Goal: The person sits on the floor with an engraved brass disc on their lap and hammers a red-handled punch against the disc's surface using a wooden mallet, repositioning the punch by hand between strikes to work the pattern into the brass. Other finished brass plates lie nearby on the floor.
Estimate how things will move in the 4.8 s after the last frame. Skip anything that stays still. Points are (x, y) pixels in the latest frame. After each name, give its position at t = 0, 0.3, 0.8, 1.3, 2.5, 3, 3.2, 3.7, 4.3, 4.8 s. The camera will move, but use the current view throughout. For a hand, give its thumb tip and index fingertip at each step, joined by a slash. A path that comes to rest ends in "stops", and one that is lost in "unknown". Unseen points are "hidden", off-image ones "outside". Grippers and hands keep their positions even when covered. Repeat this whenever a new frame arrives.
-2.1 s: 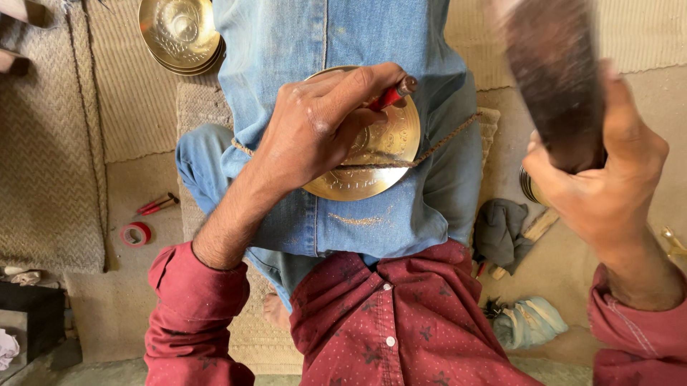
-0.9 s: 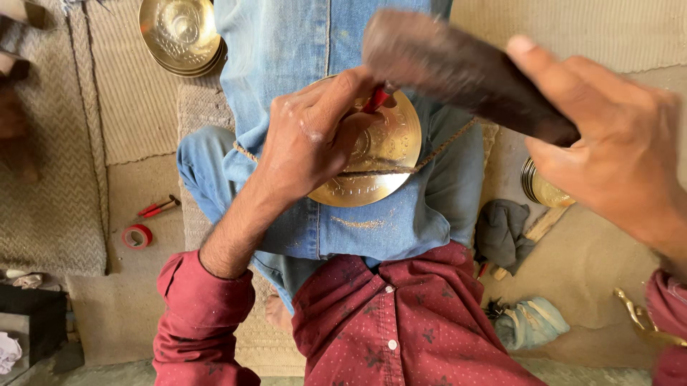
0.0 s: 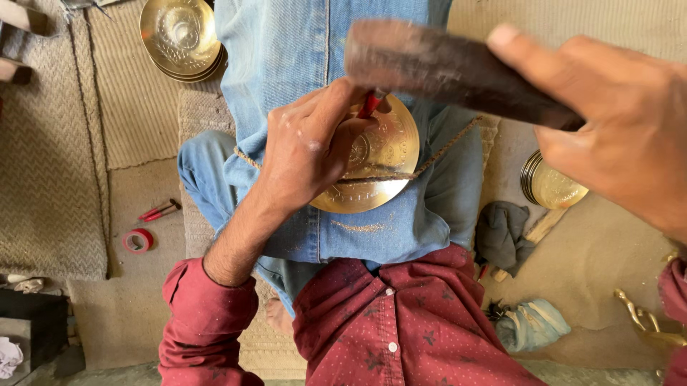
dark wooden mallet: (464, 73) (538, 46) (457, 61) (459, 67) (432, 95) (431, 66) (438, 45) (550, 135) (617, 99) (460, 114)
red-handled metal punch: (369, 103) (370, 102) (367, 101) (361, 104) (256, 157) (277, 113) (278, 71) (350, 121) (364, 127) (366, 136)
braided rope: (361, 180) (361, 180) (361, 180) (361, 180) (348, 184) (353, 142) (355, 107) (380, 123) stops
left hand: (358, 121)/(367, 89) (358, 123)/(364, 91) (360, 121)/(361, 84) (357, 119)/(356, 80) (264, 164)/(258, 140) (273, 121)/(275, 99) (265, 86)/(269, 61) (365, 141)/(340, 100) (375, 138)/(356, 105) (375, 139)/(364, 118)
right hand: (535, 116)/(524, 19) (538, 113)/(519, 13) (537, 109)/(527, 15) (533, 101)/(506, 20) (427, 174)/(442, 101) (420, 113)/(451, 45) (418, 88)/(453, 14) (461, 164)/(508, 114) (537, 168)/(597, 119) (560, 162)/(557, 113)

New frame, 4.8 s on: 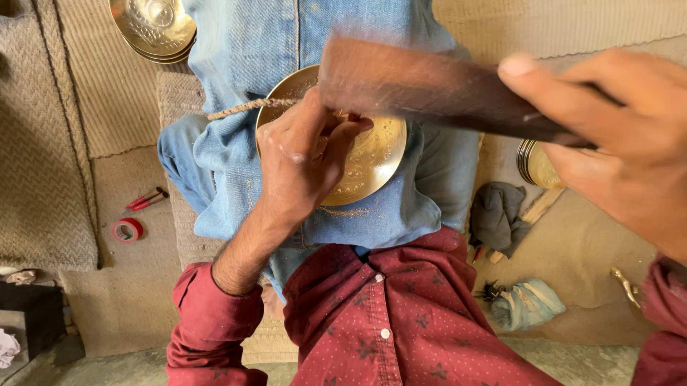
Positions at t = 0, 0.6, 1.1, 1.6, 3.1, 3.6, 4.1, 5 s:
dark wooden mallet: (451, 90) (457, 77) (546, 78) (550, 104) (501, 149) (580, 169) (508, 148) (431, 37)
red-handled metal punch: (352, 116) (371, 108) (386, 113) (376, 112) (404, 152) (400, 160) (245, 81) (259, 154)
left hand: (362, 120)/(348, 96) (368, 121)/(370, 90) (371, 129)/(385, 99) (363, 128)/(381, 98) (370, 163)/(432, 134) (355, 171)/(431, 146) (264, 102)/(268, 66) (281, 147)/(264, 159)
right hand: (555, 139)/(552, 85) (528, 130)/(516, 31) (528, 150)/(548, 63) (495, 177)/(563, 115) (490, 192)/(523, 175) (485, 196)/(546, 173) (443, 196)/(506, 149) (401, 127)/(435, 63)

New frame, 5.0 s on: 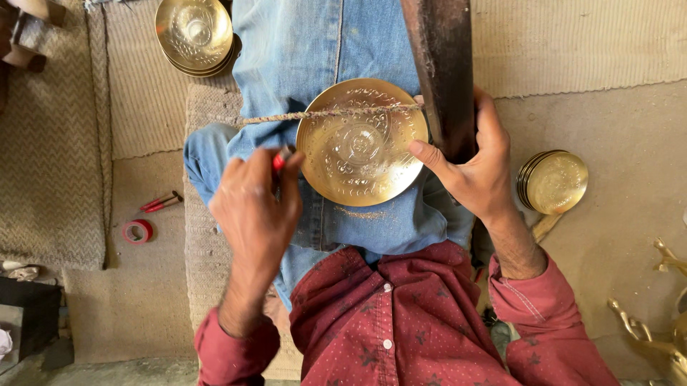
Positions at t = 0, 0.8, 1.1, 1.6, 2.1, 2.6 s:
dark wooden mallet: (443, 66) (445, 59) (460, 50) (473, 59) (500, 61) (506, 116)
red-handled metal punch: (279, 162) (277, 144) (300, 169) (291, 179) (285, 164) (369, 126)
braided rope: (356, 110) (359, 111) (363, 107) (360, 109) (357, 105) (381, 103)
left hand: (300, 157)/(284, 166) (295, 139)/(282, 146) (302, 163)/(298, 170) (298, 174)/(296, 177) (294, 169)/(292, 138) (384, 136)/(370, 105)
right hand: (413, 144)/(446, 89) (418, 110)/(456, 63) (421, 96)/(459, 54) (417, 107)/(454, 69) (423, 111)/(479, 71) (454, 175)/(484, 157)

